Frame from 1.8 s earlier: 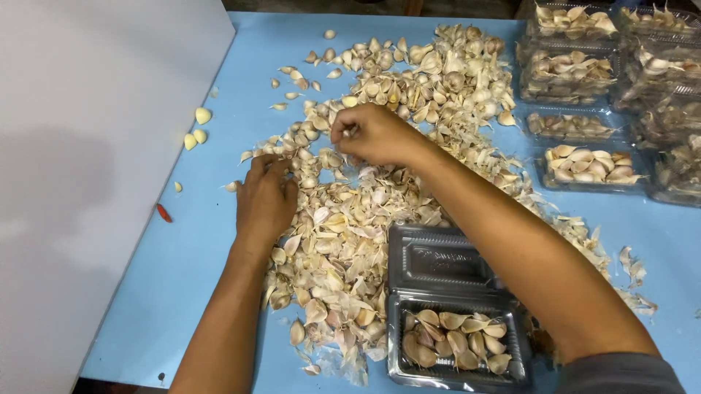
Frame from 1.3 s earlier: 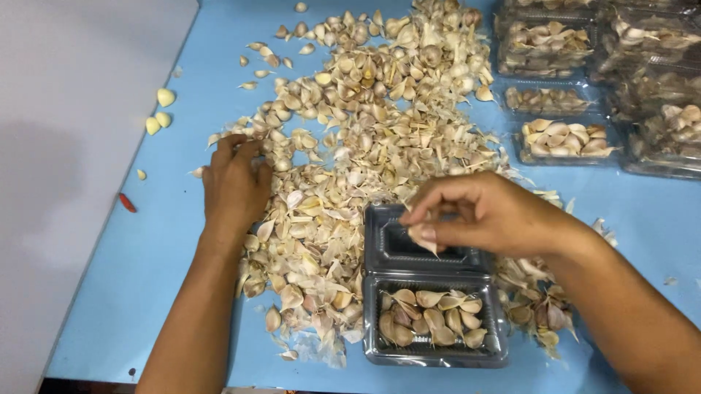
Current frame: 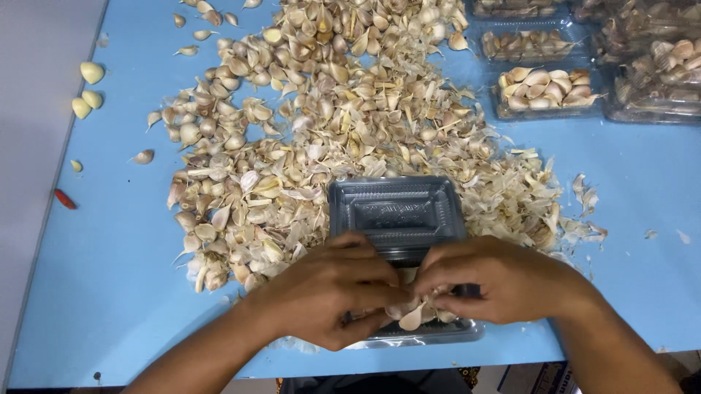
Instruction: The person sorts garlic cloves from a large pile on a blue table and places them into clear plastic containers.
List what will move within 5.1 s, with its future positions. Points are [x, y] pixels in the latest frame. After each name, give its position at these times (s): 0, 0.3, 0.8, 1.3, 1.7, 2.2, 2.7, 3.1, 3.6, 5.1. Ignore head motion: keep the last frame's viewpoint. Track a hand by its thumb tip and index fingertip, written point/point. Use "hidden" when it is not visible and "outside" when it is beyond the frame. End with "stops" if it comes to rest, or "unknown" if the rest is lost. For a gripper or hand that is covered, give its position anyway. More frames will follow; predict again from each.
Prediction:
small bunch of garlic cloves: [416, 304] [423, 291] [407, 285] [407, 285] [407, 285] hidden hidden hidden hidden hidden
left hand: [395, 313]/[412, 304] [396, 330]/[404, 331] [390, 314]/[396, 311] [383, 286]/[396, 284] [378, 294]/[382, 293] [338, 210]/[336, 180] [342, 210]/[340, 179] [340, 206]/[339, 181] [341, 209]/[339, 179] [354, 232]/[351, 198]
right hand: [434, 305]/[412, 298] [450, 292]/[419, 279] [455, 296]/[429, 282] [419, 293]/[432, 301] [410, 291]/[425, 300] [449, 202]/[455, 181] [442, 207]/[448, 170] [443, 205]/[452, 167] [445, 206]/[457, 170] [438, 217]/[444, 197]

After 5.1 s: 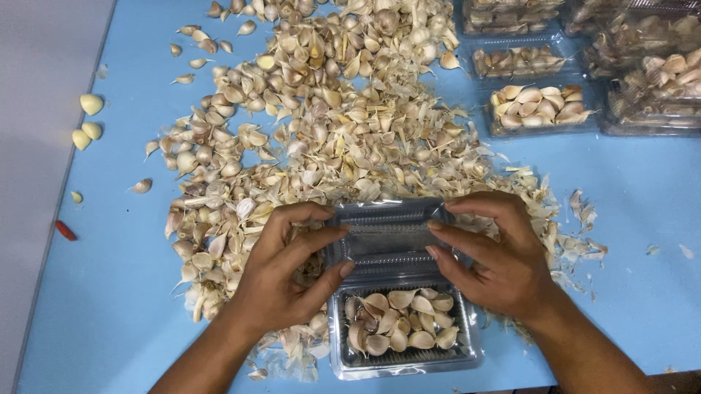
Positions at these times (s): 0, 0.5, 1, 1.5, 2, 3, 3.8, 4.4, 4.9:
clear plastic clamshell container: [399, 289] [400, 292] [402, 293] [401, 292] [398, 291] [413, 200] [424, 202] [515, 111] [534, 80]
left hand: [347, 264]/[343, 230] [337, 256]/[326, 224] [351, 279]/[343, 274] [331, 261]/[331, 283] [330, 255]/[346, 277] [330, 262]/[344, 208] [340, 213]/[339, 165] [453, 85]/[468, 74] [487, 39]/[475, 47]
right hand: [432, 245]/[436, 227] [436, 256]/[446, 243] [454, 275]/[461, 279] [466, 252]/[462, 273] [460, 248]/[463, 267] [516, 189]/[503, 209] [575, 195]/[536, 161] [621, 126]/[630, 105] [611, 119]/[627, 101]

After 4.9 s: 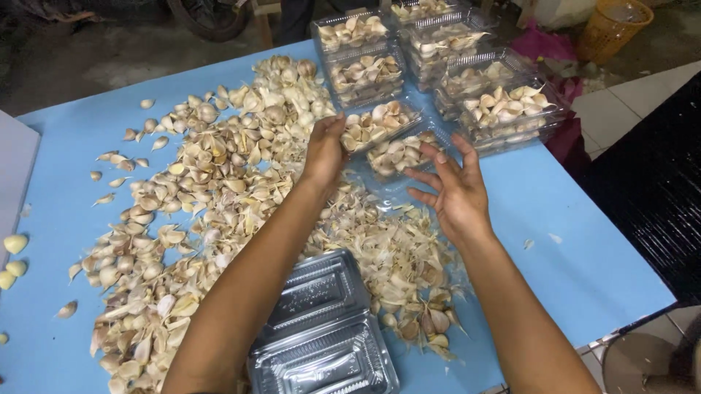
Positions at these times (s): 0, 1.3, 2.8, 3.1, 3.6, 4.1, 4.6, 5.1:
clear plastic clamshell container: [386, 138] [393, 127] stops
left hand: [341, 116]/[341, 121] [363, 134]/[342, 123] [409, 187]/[396, 140] [397, 189]/[396, 141] [327, 226]/[320, 171] [172, 288]/[170, 266] [144, 285]/[144, 271] [145, 286]/[145, 270]
right hand: [441, 156]/[453, 138] [430, 164]/[470, 136] [425, 163]/[430, 154] [424, 162]/[428, 155] [425, 164]/[435, 147] [357, 237]/[350, 206] [239, 255]/[227, 240] [192, 210]/[189, 182]

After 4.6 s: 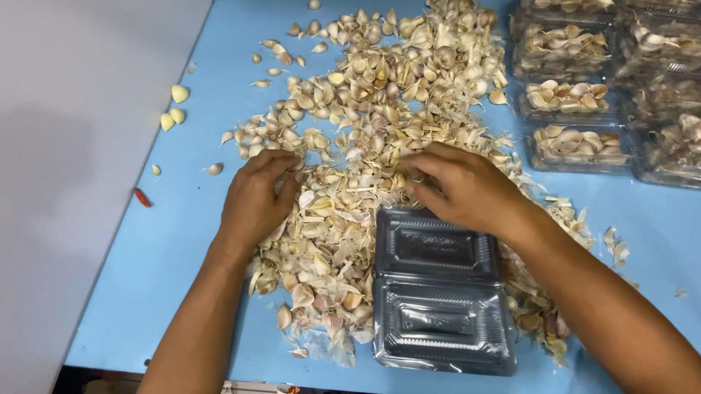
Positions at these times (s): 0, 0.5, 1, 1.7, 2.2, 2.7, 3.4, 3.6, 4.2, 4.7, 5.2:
handful of garlic cloves: hidden hidden hidden hidden [355, 82] [428, 235] [423, 319] [446, 327] [444, 326] [450, 329] [443, 327]
left hand: [298, 177]/[300, 164] [298, 178]/[301, 164] [302, 180]/[302, 164] [303, 181]/[302, 165] [306, 183]/[305, 165] [339, 200]/[339, 177] [423, 303]/[424, 293] [428, 323]/[436, 306] [430, 325]/[426, 317] [440, 346]/[445, 331] [427, 322]/[424, 327]
right hand: [411, 183]/[402, 165] [341, 125]/[344, 98] [321, 128]/[322, 97] [334, 119]/[324, 108] [351, 95]/[346, 87] [425, 249]/[416, 254] [441, 342]/[426, 310] [468, 350]/[449, 303] [472, 336]/[457, 308] [462, 336]/[472, 324] [458, 346]/[456, 338]

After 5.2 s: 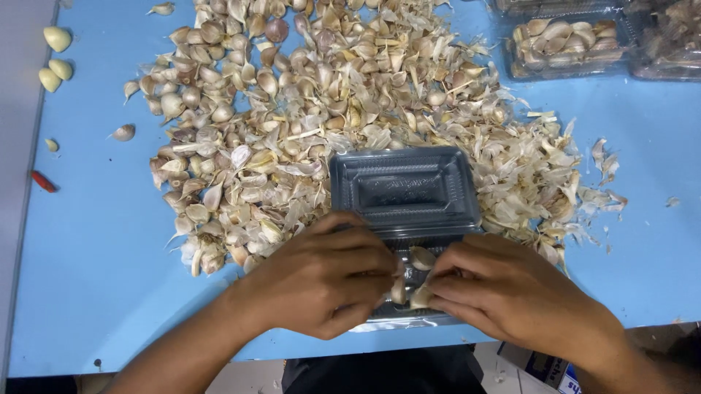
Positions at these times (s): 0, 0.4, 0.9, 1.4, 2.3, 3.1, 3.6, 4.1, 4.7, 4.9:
handful of garlic cloves: hidden hidden hidden hidden hidden [230, 34] outside [394, 234] [413, 265] [423, 264]
left hand: [385, 291]/[385, 293] [384, 282]/[383, 285] [367, 259]/[363, 248] [351, 244]/[344, 245] [356, 246]/[345, 245] [355, 250]/[348, 246] [360, 252]/[353, 244] [328, 207]/[317, 211] [383, 269]/[384, 255] [391, 290]/[404, 265]
right hand: [427, 305]/[426, 295] [428, 295]/[424, 284] [321, 75]/[302, 43] [238, 1]/outside [215, 68]/[224, 19] [232, 50]/[224, 36] outside [381, 246]/[378, 244] [436, 284]/[411, 258] [451, 270]/[439, 261]

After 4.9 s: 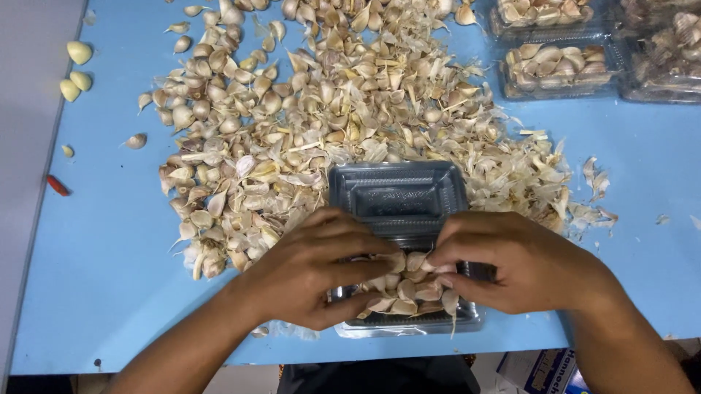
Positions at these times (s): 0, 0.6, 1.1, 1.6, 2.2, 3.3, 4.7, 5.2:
handful of garlic cloves: [414, 271] [410, 271] [413, 272] [414, 275] [416, 275] [418, 276] [414, 279] [397, 279]
left hand: [382, 295]/[395, 272] [384, 301]/[387, 287] [386, 299]/[392, 282] [374, 283]/[383, 280] [369, 294]/[365, 290] [391, 309]/[389, 308] [386, 297]/[397, 283] [372, 284]/[372, 288]
right hand: [442, 278]/[430, 269] [430, 321]/[439, 317] [439, 309]/[436, 313] [445, 292]/[435, 291] [469, 309]/[458, 310] [463, 306]/[460, 300] [437, 312]/[429, 295] [416, 299]/[416, 298]

